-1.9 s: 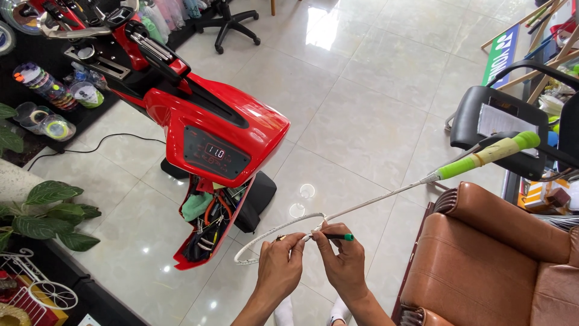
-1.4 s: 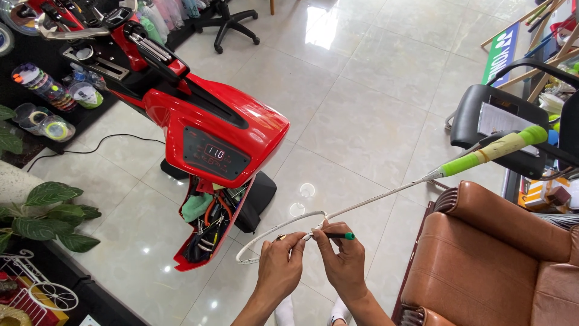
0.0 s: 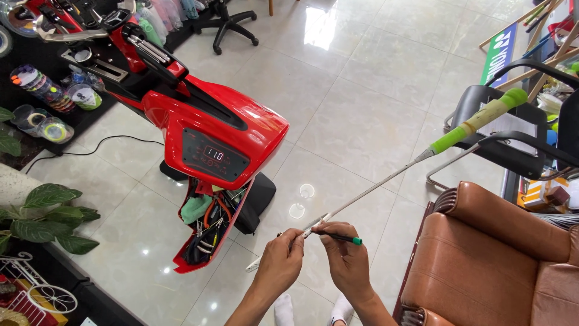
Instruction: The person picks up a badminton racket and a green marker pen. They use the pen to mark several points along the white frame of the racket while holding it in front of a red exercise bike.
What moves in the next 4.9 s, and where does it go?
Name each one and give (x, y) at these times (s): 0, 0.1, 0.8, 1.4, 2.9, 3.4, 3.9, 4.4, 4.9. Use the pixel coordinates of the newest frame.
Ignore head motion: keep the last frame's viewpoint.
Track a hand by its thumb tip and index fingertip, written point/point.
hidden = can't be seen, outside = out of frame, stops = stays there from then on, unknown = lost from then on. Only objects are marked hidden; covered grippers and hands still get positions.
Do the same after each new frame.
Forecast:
right hand: (324, 237)/(325, 229) (325, 237)/(322, 229) (316, 243)/(315, 238) (315, 239)/(318, 234) (328, 236)/(327, 230) stops

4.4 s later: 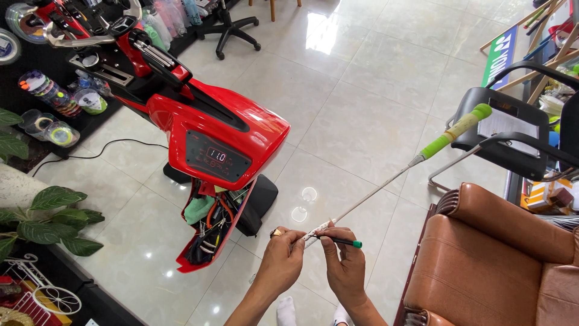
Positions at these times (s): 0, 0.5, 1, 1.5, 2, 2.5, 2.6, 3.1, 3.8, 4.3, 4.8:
white badminton racket with green grip: (349, 211) (352, 213) (352, 214) (353, 215) (352, 215) (352, 215) (352, 215) (351, 215) (357, 217) (366, 223) (358, 222)
left hand: (302, 239)/(306, 237) (304, 238)/(307, 239) (303, 237)/(306, 237) (303, 242)/(306, 231) (303, 244)/(290, 203) (304, 244)/(289, 202) (304, 244)/(289, 201) (302, 242)/(288, 201) (300, 234)/(302, 226) (298, 239)/(306, 241) (300, 239)/(303, 238)

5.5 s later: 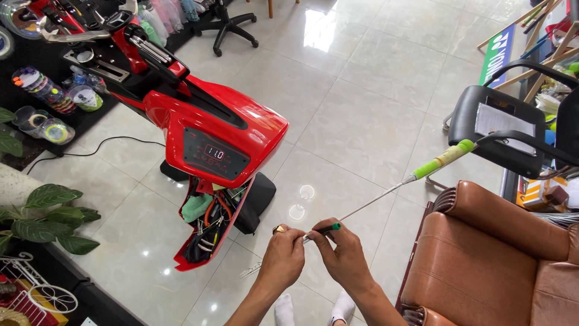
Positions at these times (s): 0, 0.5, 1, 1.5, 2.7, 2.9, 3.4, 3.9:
white badminton racket with green grip: (351, 214) (351, 213) (350, 215) (361, 209) (361, 219) (361, 219) (353, 224) (344, 232)
black pen-like tool with green cap: (327, 229) (331, 229) (373, 224) (356, 213) (357, 222) (357, 222) (351, 227) hidden
left hand: (300, 237)/(304, 235) (303, 237)/(307, 235) (301, 237)/(307, 234) (304, 236)/(303, 229) (281, 248)/(286, 246) (281, 248)/(287, 247) (285, 253)/(290, 250) (288, 255)/(294, 253)
right hand: (312, 233)/(315, 230) (312, 231)/(318, 231) (364, 216)/(355, 223) (348, 209)/(340, 218) (350, 217)/(348, 228) (349, 217)/(347, 229) (342, 223)/(343, 229) (335, 235)/(340, 241)

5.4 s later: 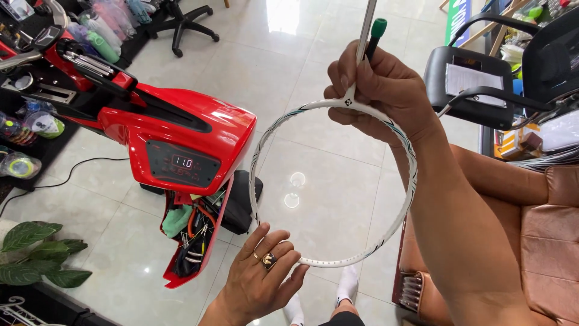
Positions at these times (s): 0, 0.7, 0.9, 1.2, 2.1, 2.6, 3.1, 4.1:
white badminton racket with green grip: (349, 96) (317, 180) (325, 241) (310, 252) (295, 241) (306, 236) (302, 118) (296, 245)
black pen-like tool with green cap: (373, 43) (321, 170) (322, 228) (351, 255) (357, 231) (355, 232) (388, 136) (350, 233)
left hand: (304, 265)/(295, 257) (309, 274)/(305, 272) (311, 255)/(309, 258) (299, 243)/(300, 249) (287, 252)/(287, 258) (298, 277)/(298, 275) (317, 301)/(315, 295) (291, 239)/(292, 242)
right hand: (365, 66)/(362, 95) (318, 177)/(311, 181) (316, 231)/(307, 238) (349, 248)/(341, 260) (355, 229)/(345, 231) (356, 222)/(352, 227) (395, 130)/(381, 148) (351, 230)/(343, 231)

